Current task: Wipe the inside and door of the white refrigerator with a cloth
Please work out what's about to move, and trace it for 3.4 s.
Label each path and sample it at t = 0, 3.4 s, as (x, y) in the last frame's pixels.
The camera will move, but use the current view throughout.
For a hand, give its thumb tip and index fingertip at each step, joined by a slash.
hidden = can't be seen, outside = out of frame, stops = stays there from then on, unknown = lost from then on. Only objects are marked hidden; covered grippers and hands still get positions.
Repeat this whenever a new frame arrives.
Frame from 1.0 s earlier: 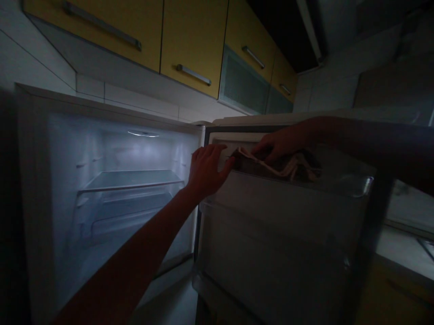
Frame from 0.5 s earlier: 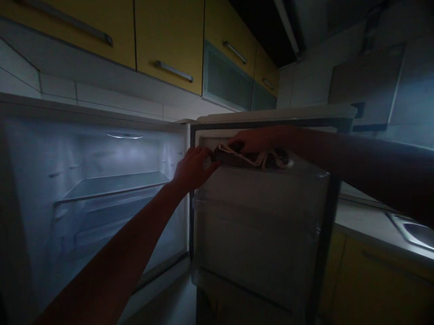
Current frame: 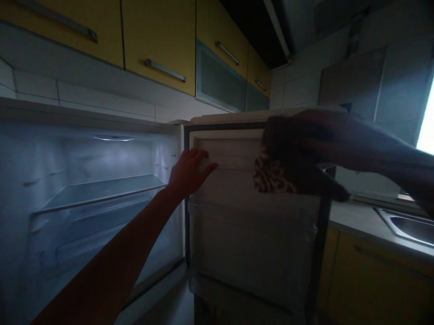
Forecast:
brown patterned cloth: (288, 167) (236, 234)
left hand: (215, 164)/(208, 159) (205, 214)/(203, 205)
right hand: (291, 137)/(285, 127) (224, 221)/(224, 213)

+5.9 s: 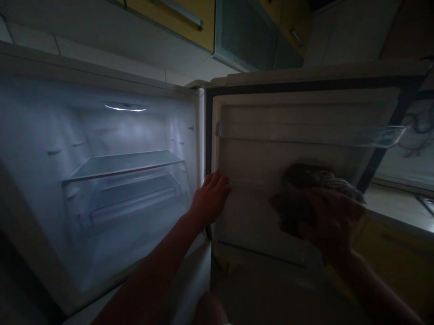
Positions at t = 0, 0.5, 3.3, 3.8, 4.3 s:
brown patterned cloth: (309, 194) (229, 214) (345, 217) (353, 229) (363, 244)
right hand: (298, 211)/(294, 190) (226, 227)/(217, 213) (357, 206)/(385, 214) unknown

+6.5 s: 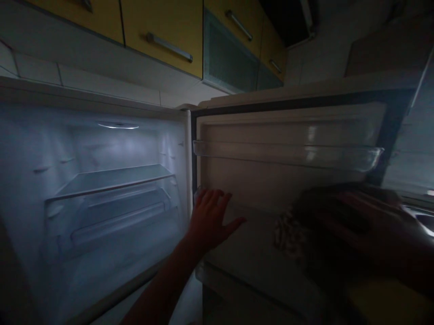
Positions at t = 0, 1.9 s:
brown patterned cloth: (319, 230) (196, 233)
left hand: (243, 219)/(232, 198) (174, 283)/(174, 270)
right hand: (316, 214)/(315, 201) (198, 243)/(189, 228)

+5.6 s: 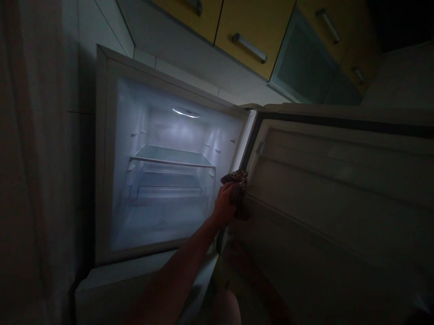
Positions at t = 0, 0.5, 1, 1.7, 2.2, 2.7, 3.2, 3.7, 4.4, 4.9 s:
brown patterned cloth: (236, 188) (238, 187) (240, 183) (248, 163) (262, 137) (267, 177) (288, 197) (321, 195) (351, 204) (383, 211)
left hand: (235, 200)/(241, 186) (241, 194)/(240, 184) (244, 186)/(243, 179) (259, 143)/(255, 141) (282, 125)/(273, 123) (292, 150)/(281, 143) (323, 186)/(324, 144) (296, 154)/(280, 156) (292, 154)/(278, 158) (297, 153)/(275, 157)

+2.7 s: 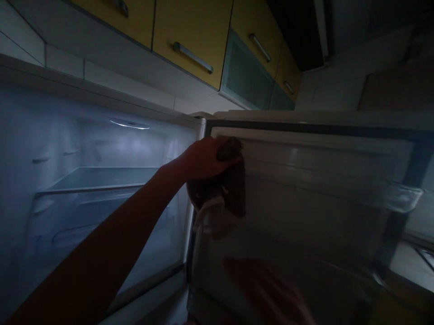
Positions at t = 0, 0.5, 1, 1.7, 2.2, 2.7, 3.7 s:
brown patterned cloth: (220, 190) (240, 211) (272, 197) (294, 203) (318, 203) (299, 135) (277, 136)
left hand: (238, 159)/(230, 151) (268, 193)/(262, 150) (244, 162)/(232, 164) (240, 162)/(230, 166) (244, 161)/(226, 167) (242, 161)/(225, 167) (245, 161)/(232, 167)
right hand: (228, 310)/(223, 263) (253, 176)/(244, 137) (278, 152)/(270, 155) (277, 173)/(268, 169) (309, 165)/(306, 173) (300, 128)/(299, 108) (276, 134)/(274, 125)

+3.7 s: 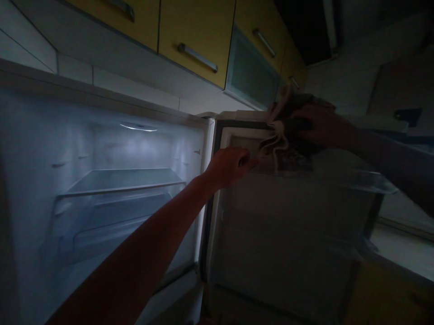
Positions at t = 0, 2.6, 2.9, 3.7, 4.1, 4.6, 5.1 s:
brown patterned cloth: (288, 134) (303, 215) (265, 231) (281, 303) outside (220, 288) (201, 301)
left hand: (257, 161)/(244, 167) (232, 224)/(230, 211) (229, 226)/(231, 211) (229, 227)/(229, 212) (224, 227)/(226, 214) (224, 227)/(227, 211) (142, 283)/(145, 271)
right hand: (287, 132)/(284, 123) (313, 223)/(299, 205) (256, 268)/(245, 260) unknown

